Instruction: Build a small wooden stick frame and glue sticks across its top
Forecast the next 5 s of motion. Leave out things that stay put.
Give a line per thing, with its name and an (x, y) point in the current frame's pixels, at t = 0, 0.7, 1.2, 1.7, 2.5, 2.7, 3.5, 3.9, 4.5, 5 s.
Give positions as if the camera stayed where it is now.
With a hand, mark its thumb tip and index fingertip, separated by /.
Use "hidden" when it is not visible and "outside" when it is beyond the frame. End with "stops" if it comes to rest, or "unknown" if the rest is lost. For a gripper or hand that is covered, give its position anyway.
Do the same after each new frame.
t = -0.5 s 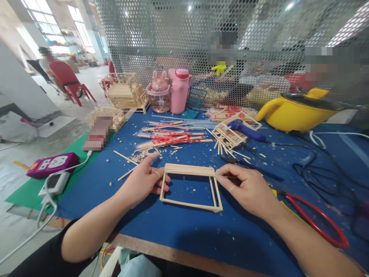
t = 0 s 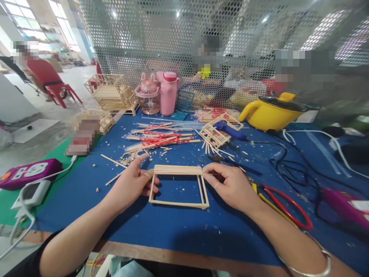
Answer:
short wooden stick: (179, 173) (187, 167) (193, 162) (183, 149) (209, 169) (186, 139) (183, 160) (189, 158) (191, 159) (182, 152)
blue-handled cutting pliers: (232, 164) (232, 164) (221, 164) (222, 161) (223, 152) (249, 145) (212, 168) (213, 169) (211, 171) (240, 164)
left hand: (154, 170)/(149, 155) (203, 178)/(201, 185) (180, 168)/(185, 174) (181, 155)/(184, 159) (197, 176)/(199, 182) (184, 154)/(185, 163) (187, 161)/(179, 169) (188, 161)/(180, 168) (190, 165)/(189, 171) (186, 160)/(189, 171)
right hand: (205, 173)/(203, 177) (209, 179)/(204, 179) (226, 171)/(231, 175) unknown

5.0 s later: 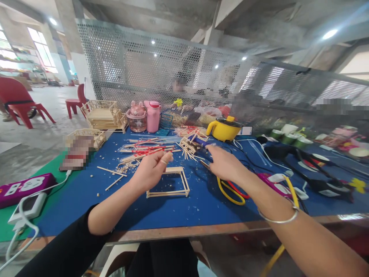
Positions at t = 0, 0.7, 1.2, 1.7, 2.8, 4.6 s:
short wooden stick: (168, 152) (171, 168) (167, 172) (167, 173) (167, 172) hidden
blue-handled cutting pliers: (209, 164) hidden hidden hidden hidden (193, 180)
blue hot glue gun: (201, 141) (201, 141) (201, 141) (201, 141) (201, 141) (213, 124)
left hand: (171, 155)/(174, 164) (166, 163)/(170, 146) (150, 166)/(146, 162) (154, 173)/(148, 162) (152, 172)/(147, 159) (166, 171)/(166, 175)
right hand: (210, 164)/(203, 152) (180, 167)/(179, 169) (181, 172)/(181, 174) (187, 167)/(186, 167) (181, 172)/(182, 171) (203, 127)/(204, 130)

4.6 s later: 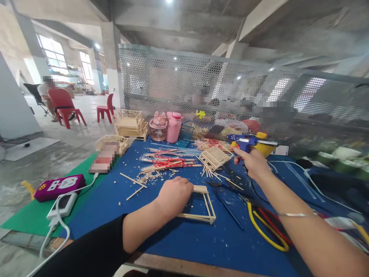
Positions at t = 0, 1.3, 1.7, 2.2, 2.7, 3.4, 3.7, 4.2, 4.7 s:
short wooden stick: hidden (172, 164) (173, 167) (173, 167) (163, 159) (161, 157) (162, 157) (163, 158) (174, 161)
blue hot glue gun: (243, 142) (238, 195) (237, 195) (236, 194) (224, 188) (191, 187) (192, 188) (191, 188) (239, 151)
left hand: (188, 190)/(187, 193) (171, 168)/(168, 178) (173, 171)/(170, 179) (172, 171)/(170, 180) (160, 159)/(163, 168) (159, 159)/(162, 165) (160, 159)/(162, 165) (160, 160)/(163, 166) (170, 163)/(173, 162)
right hand: (232, 145)/(232, 147) (237, 201)/(238, 210) (237, 200)/(233, 201) (237, 201)/(230, 192) (224, 194)/(220, 201) (192, 195)/(187, 184) (192, 194)/(186, 184) (192, 195)/(186, 185) (238, 157)/(237, 154)

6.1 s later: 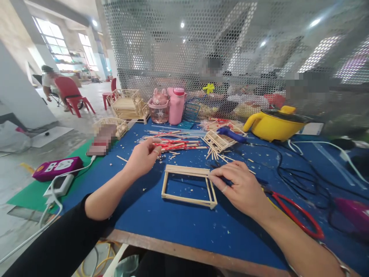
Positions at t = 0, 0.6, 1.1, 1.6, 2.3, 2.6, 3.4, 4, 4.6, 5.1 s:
rectangular wooden stick frame: (188, 185) (189, 185) (192, 187) (189, 186) (189, 185) (193, 187) (194, 189) (192, 190) (182, 177) (189, 181)
left hand: (161, 147)/(162, 142) (171, 159)/(172, 151) (187, 179)/(189, 175) (183, 166)/(184, 157) (166, 190)/(157, 168) (167, 195)/(160, 175) (168, 193)/(171, 174) (168, 193)/(170, 179) (167, 181)/(160, 172) (177, 181)/(166, 170)
right hand: (211, 175)/(211, 180) (208, 176)/(209, 179) (217, 171)/(207, 169) (217, 172)/(211, 167) (220, 174)/(216, 172) (221, 178)/(216, 175) (221, 189)/(212, 171) (219, 188)/(210, 174) (229, 166)/(230, 159) (208, 157)/(200, 158)

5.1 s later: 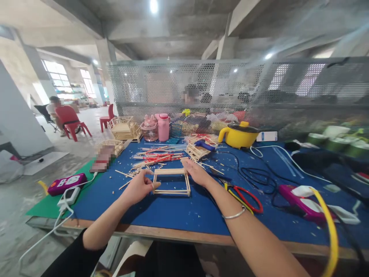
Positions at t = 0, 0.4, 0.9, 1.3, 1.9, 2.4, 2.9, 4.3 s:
long wooden stick: hidden hidden hidden hidden hidden hidden (139, 143) (203, 161)
left hand: (161, 182)/(154, 176) (149, 151)/(148, 156) (172, 179)/(176, 178) (173, 178)/(175, 177) (164, 169)/(167, 166) (147, 162)/(146, 160) (138, 148)/(135, 147) (141, 153)/(143, 141)
right hand: (183, 163)/(179, 164) (187, 161)/(189, 163) (184, 175)/(183, 170) (184, 170)/(184, 164) (194, 156)/(199, 168) (196, 163)/(196, 155) (193, 163)/(193, 157) (197, 155)/(198, 156)

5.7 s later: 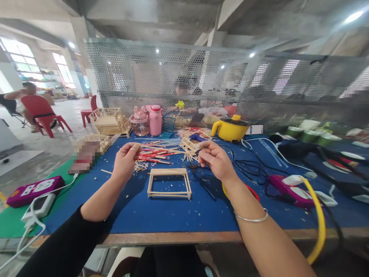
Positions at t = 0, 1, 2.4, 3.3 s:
long wooden stick: (168, 150) (177, 155) (173, 174) (173, 178)
left hand: (140, 144)/(140, 149) (144, 150)/(152, 153) (148, 174)/(145, 161) (153, 175)/(146, 168)
right hand: (198, 152)/(198, 148) (197, 159)/(197, 156) (193, 177)/(189, 176) (192, 179)/(191, 178)

